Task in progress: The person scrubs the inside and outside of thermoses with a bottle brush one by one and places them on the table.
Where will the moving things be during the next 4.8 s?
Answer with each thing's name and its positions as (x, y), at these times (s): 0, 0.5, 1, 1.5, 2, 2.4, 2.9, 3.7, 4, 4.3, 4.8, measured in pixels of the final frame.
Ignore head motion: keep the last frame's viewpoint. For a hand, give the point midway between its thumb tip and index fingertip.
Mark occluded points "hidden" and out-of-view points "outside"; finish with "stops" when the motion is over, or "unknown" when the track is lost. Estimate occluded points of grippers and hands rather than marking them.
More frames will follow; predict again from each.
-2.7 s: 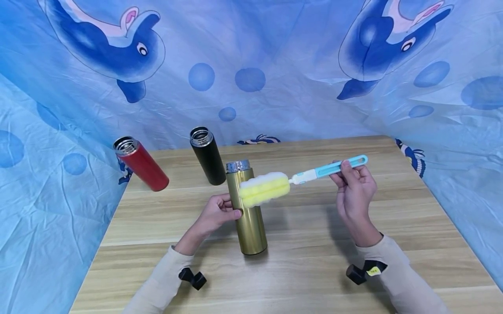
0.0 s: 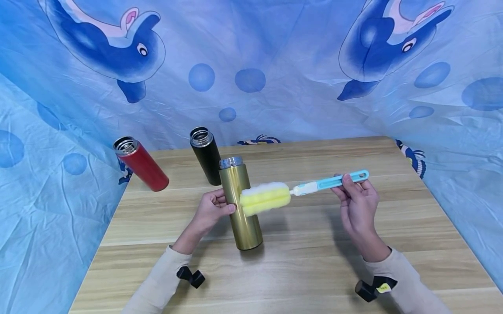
sponge bottle brush with blue handle: (306, 188) (306, 202) (303, 214) (303, 214) (302, 206) (303, 199) (304, 194) (306, 187) (305, 182) (305, 176) (305, 170)
right hand: (344, 175) (342, 185) (338, 193) (336, 191) (338, 183) (341, 179) (343, 174) (345, 169) (345, 165) (345, 160) (346, 156)

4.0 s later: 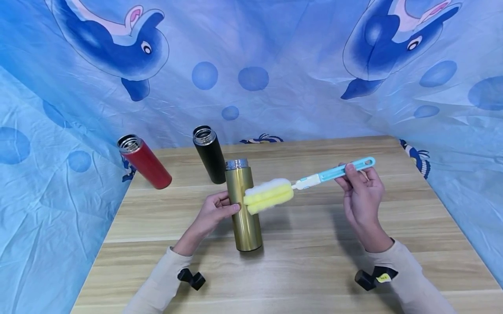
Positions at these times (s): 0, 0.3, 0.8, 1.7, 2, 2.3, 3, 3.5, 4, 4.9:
gold thermos: (244, 207) (245, 208) (245, 211) (242, 205) (242, 205) (240, 204) (241, 199) (242, 189) (241, 185) (241, 183)
sponge bottle brush with blue handle: (308, 181) (307, 175) (307, 169) (304, 175) (303, 179) (303, 184) (302, 197) (304, 205) (308, 211) (305, 213)
left hand: (237, 201) (237, 203) (238, 206) (233, 198) (234, 199) (233, 197) (234, 192) (234, 185) (232, 180) (231, 178)
right hand: (349, 165) (349, 160) (349, 155) (345, 161) (342, 164) (340, 167) (339, 179) (342, 187) (346, 193) (343, 197)

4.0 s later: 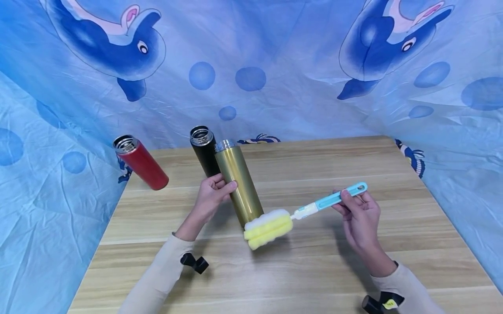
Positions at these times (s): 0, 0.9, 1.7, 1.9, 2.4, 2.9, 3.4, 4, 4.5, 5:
gold thermos: (239, 185) (238, 183) (233, 182) (227, 183) (211, 183) (190, 174) (178, 165) (170, 159) stops
sponge bottle brush with blue handle: (306, 210) (303, 212) (311, 207) (314, 207) (324, 199) (329, 191) (334, 188) stops
left hand: (230, 180) (228, 178) (223, 180) (219, 181) (202, 184) (182, 176) (169, 165) (161, 159) stops
right hand: (343, 192) (340, 196) (348, 192) (351, 190) (363, 184) (373, 181) (380, 177) stops

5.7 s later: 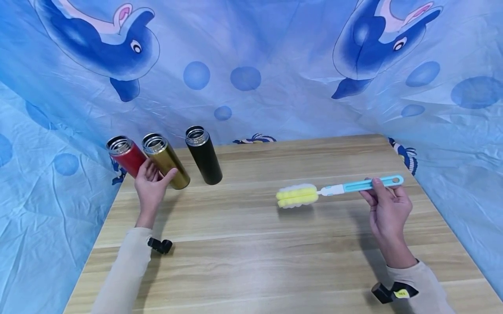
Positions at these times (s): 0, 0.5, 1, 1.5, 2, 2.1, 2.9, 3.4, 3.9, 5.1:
black thermos: (204, 156) (204, 156) (204, 156) (204, 156) (203, 156) (204, 157) (213, 172) (219, 183) (228, 187) (234, 194)
sponge bottle brush with blue handle: (332, 190) (331, 189) (333, 191) (330, 192) (326, 188) (325, 186) (322, 168) (328, 159) (326, 151) (310, 160)
left hand: (155, 163) (164, 174) (191, 163) (201, 157) (200, 157) (200, 158) (210, 172) (214, 184) (221, 193) (226, 200)
right hand: (377, 179) (375, 177) (377, 179) (373, 179) (368, 174) (367, 172) (368, 150) (376, 135) (378, 128) (354, 137)

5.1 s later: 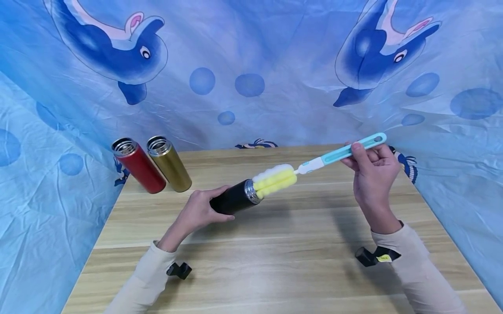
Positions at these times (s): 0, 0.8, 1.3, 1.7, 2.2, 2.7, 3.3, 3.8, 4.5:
sponge bottle brush with blue handle: (312, 165) (306, 171) (300, 172) (293, 175) (287, 175) (285, 177) (270, 186) stops
right hand: (355, 144) (349, 148) (342, 152) (333, 154) (327, 154) (323, 158) (301, 169) (288, 176) (288, 177)

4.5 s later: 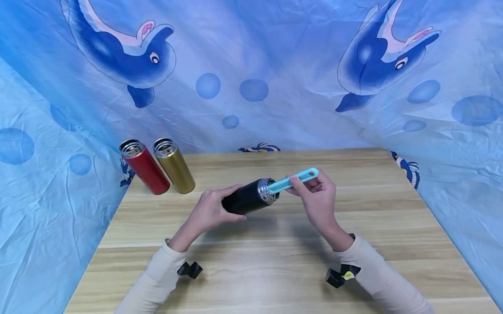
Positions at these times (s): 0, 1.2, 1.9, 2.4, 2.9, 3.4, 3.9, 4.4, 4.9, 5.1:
right hand: (290, 178) (309, 170) (297, 175) (292, 178) (299, 174) (307, 167) (310, 165) (305, 168) (291, 175) (287, 176)

